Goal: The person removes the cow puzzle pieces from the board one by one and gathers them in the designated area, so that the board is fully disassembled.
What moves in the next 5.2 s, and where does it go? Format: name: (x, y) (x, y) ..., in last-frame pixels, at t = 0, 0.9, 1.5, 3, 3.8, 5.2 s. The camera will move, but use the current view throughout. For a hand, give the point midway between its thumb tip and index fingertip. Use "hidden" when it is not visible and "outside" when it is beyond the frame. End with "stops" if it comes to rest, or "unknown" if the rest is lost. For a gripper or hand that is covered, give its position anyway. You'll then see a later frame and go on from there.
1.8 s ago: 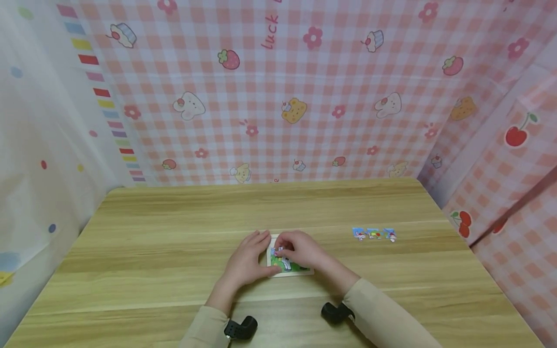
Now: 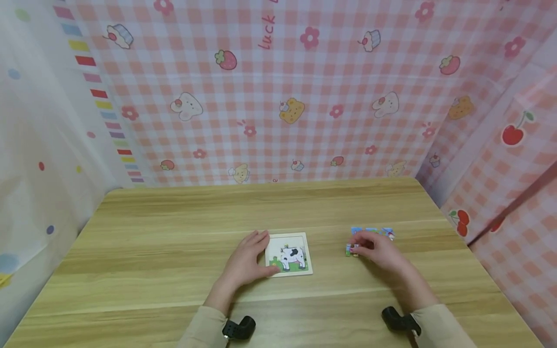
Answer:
right hand: (346, 244) (354, 239) (346, 236) (285, 249) stops

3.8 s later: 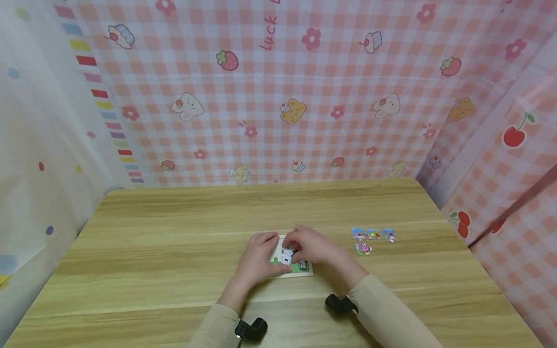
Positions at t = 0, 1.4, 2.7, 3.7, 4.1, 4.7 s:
white cow body puzzle piece: (287, 255) (287, 253) (306, 252) (368, 255) (381, 253) (382, 251)
right hand: (285, 250) (286, 248) (302, 243) (360, 243) (372, 241) (373, 239)

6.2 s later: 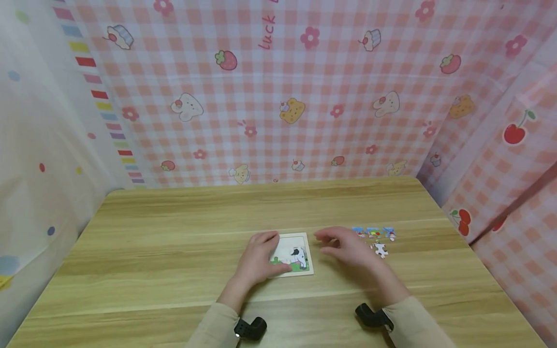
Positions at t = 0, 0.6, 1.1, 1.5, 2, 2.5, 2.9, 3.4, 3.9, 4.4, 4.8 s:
black-spotted cow back puzzle piece: (298, 252) (298, 252) (298, 253) (298, 253) (299, 252) (299, 252) (299, 252) (307, 246) (346, 243) (384, 244) (394, 248)
right hand: (315, 240) (295, 248) (295, 249) (296, 250) (296, 249) (297, 247) (298, 246) (305, 240) (343, 236) (379, 237) (388, 239)

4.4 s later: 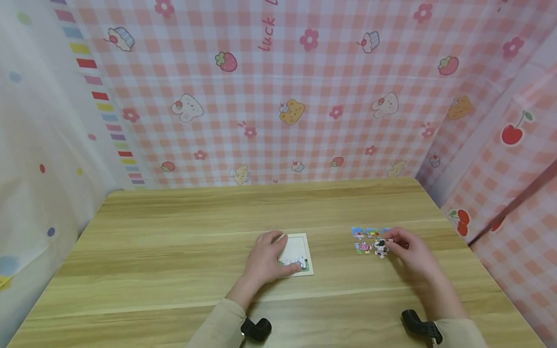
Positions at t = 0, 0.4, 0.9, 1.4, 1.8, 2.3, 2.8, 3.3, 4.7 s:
black-spotted cow back puzzle piece: (383, 245) (394, 248) stops
left hand: (291, 247) (291, 247) (291, 247) (291, 247) (289, 245) (273, 248) (271, 253) stops
right hand: (378, 237) (387, 239) (388, 241) (388, 239) (370, 234) (310, 244) (281, 251) (275, 257) (277, 256)

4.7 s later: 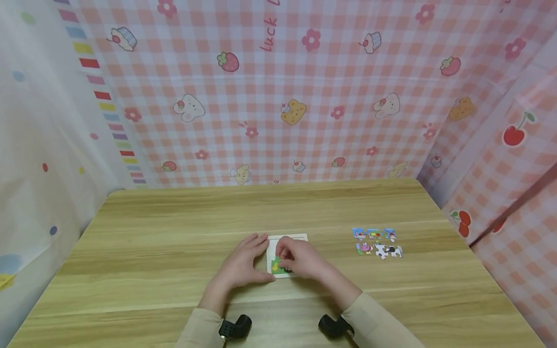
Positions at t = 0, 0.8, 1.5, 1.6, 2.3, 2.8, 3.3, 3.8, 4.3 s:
green and yellow corner puzzle piece: (277, 266) (285, 259) (341, 260) (349, 262) (371, 268) stops
right hand: (277, 256) (286, 249) (337, 250) (345, 252) (366, 257) (364, 256) (348, 253) (304, 255) (286, 259)

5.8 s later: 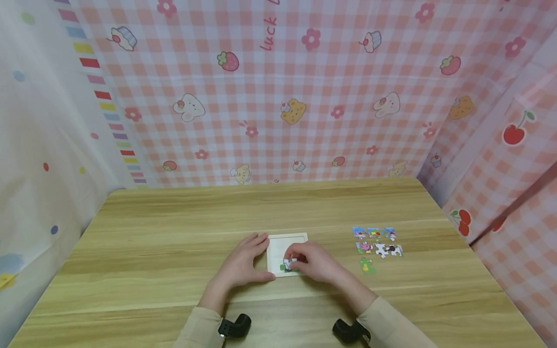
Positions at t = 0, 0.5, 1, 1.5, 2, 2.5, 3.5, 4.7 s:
cow front legs puzzle piece: (289, 265) (293, 262) (319, 261) (359, 265) (389, 262) (389, 266) hidden (388, 267)
right hand: (286, 259) (290, 256) (314, 256) (352, 258) (380, 256) (380, 258) (354, 251) (298, 260)

